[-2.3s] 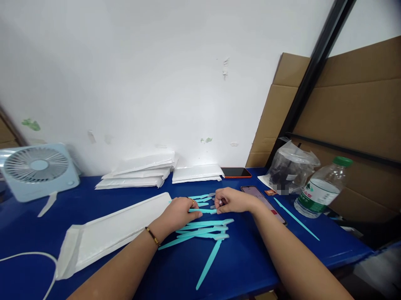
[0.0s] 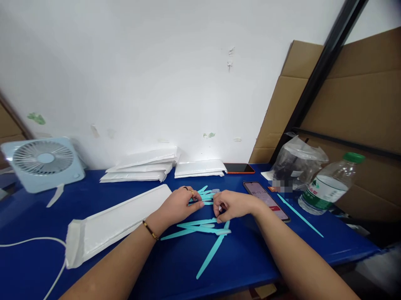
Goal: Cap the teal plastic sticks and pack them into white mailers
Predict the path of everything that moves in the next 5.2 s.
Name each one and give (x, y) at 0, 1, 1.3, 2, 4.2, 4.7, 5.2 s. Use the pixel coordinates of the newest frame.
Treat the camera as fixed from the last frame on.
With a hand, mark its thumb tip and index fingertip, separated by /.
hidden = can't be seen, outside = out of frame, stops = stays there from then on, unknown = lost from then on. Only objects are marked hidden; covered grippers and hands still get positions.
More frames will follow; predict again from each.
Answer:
teal plastic stick: (204, 229) (204, 229) (204, 229) (205, 214) hidden hidden hidden
teal plastic stick: (187, 232) (187, 232) (197, 213) hidden hidden hidden hidden
left hand: (203, 205)/(201, 203) (203, 212)/(197, 214) (202, 217)/(197, 219) (204, 215)/(198, 215) (197, 211)/(196, 215) (195, 210)/(194, 215) (198, 212)/(199, 217)
right hand: (222, 224)/(219, 220) (214, 225)/(212, 218) (213, 215)/(214, 214) (222, 220)/(221, 217) outside (227, 209)/(223, 210) (221, 215)/(220, 215)

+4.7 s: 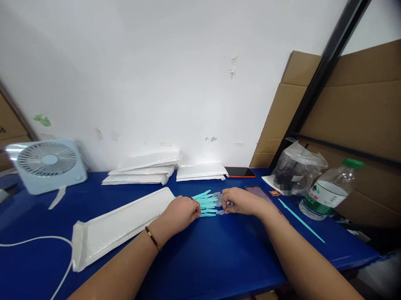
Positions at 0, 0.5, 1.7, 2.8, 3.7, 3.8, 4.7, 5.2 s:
teal plastic stick: (204, 215) (207, 217) (206, 228) stops
teal plastic stick: hidden hidden (204, 213) (205, 224) stops
left hand: (198, 214)/(196, 219) (200, 216)/(201, 220) (199, 214)/(196, 217) (201, 212)/(201, 208) (198, 197)/(197, 203) (198, 196)/(196, 203) (195, 212)/(195, 211) (202, 206)/(199, 207)
right hand: (229, 213)/(226, 213) (223, 219)/(223, 218) (225, 212)/(226, 212) (236, 202)/(232, 201) (232, 196)/(229, 193) (231, 198)/(228, 195) (237, 204)/(230, 204) (227, 188)/(227, 186)

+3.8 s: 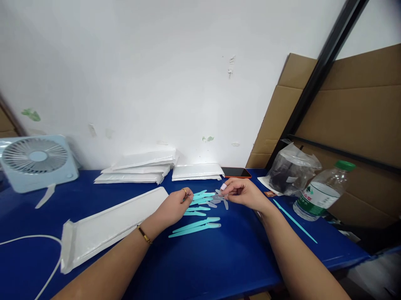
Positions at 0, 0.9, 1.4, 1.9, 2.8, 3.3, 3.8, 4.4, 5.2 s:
teal plastic stick: hidden hidden (200, 201) (201, 200) (201, 242) stops
left hand: (193, 196)/(191, 202) (189, 212)/(189, 211) (197, 206)/(193, 207) (200, 206)/(196, 206) (194, 213)/(191, 214) (190, 207)/(188, 210) (197, 213)/(195, 212) (198, 213)/(198, 208) (204, 218)/(204, 204)
right hand: (226, 198)/(223, 195) (232, 204)/(225, 204) (222, 188)/(222, 186) (214, 196)/(214, 197) (215, 209)/(214, 212) (221, 205)/(222, 205) (216, 209)/(216, 209) (215, 206)/(217, 206) (232, 193)/(223, 190)

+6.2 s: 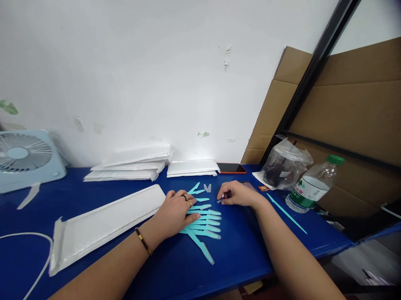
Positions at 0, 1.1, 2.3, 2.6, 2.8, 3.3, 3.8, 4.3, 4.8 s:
clear plastic cap: (219, 201) (212, 198) (208, 201) (208, 201) (208, 201) hidden hidden hidden hidden
clear plastic cap: (209, 188) (209, 188) (212, 193) (210, 195) (208, 194) (206, 196) (209, 198) hidden hidden
left hand: (201, 214)/(199, 204) (201, 217)/(200, 204) (200, 212)/(197, 202) (198, 209)/(196, 196) (200, 213)/(200, 201) (201, 215)/(201, 202) (195, 205)/(194, 191) (199, 215)/(198, 193) (199, 222)/(198, 209)
right hand: (223, 201)/(219, 199) (216, 198)/(212, 198) (218, 193)/(216, 194) (216, 194)/(214, 195) (214, 193)/(212, 194) (210, 195)/(209, 196) (212, 189)/(209, 190) (206, 193)/(203, 194) (210, 230)/(205, 210)

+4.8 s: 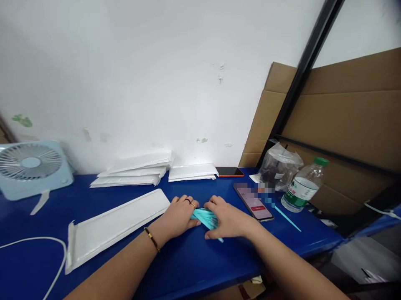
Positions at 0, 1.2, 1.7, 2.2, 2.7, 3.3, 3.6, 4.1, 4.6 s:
white padded mailer: (117, 226) (117, 226) (117, 226) (117, 227) (157, 255) (173, 238) (188, 234) (192, 210) (188, 224)
bunch of teal plastic sticks: (204, 218) (203, 216) (201, 217) (226, 227) (246, 217) (233, 208) hidden hidden hidden
left hand: (200, 222)/(199, 210) (197, 207)/(200, 206) (196, 214)/(192, 214) (183, 221)/(168, 193) (175, 257)/(164, 235) (167, 254)/(183, 209) (203, 252)/(203, 207) (204, 220)/(195, 186) (179, 223)/(196, 201)
right hand: (211, 229)/(206, 211) (197, 216)/(197, 210) (203, 235)/(203, 232) (216, 236)/(228, 239) (238, 229)/(249, 232) (240, 207)/(238, 206) (231, 214)/(227, 211) (214, 179)/(213, 176) (217, 241)/(219, 244)

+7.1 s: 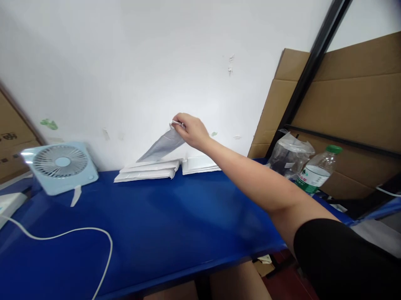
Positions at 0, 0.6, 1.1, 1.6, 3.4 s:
white padded mailer: (162, 146) (207, 165) (183, 202) (194, 203) (159, 163)
right hand: (175, 124)/(174, 126) (202, 137)/(193, 138) (251, 198)/(239, 192) (234, 206)/(219, 200) (232, 176)/(227, 179)

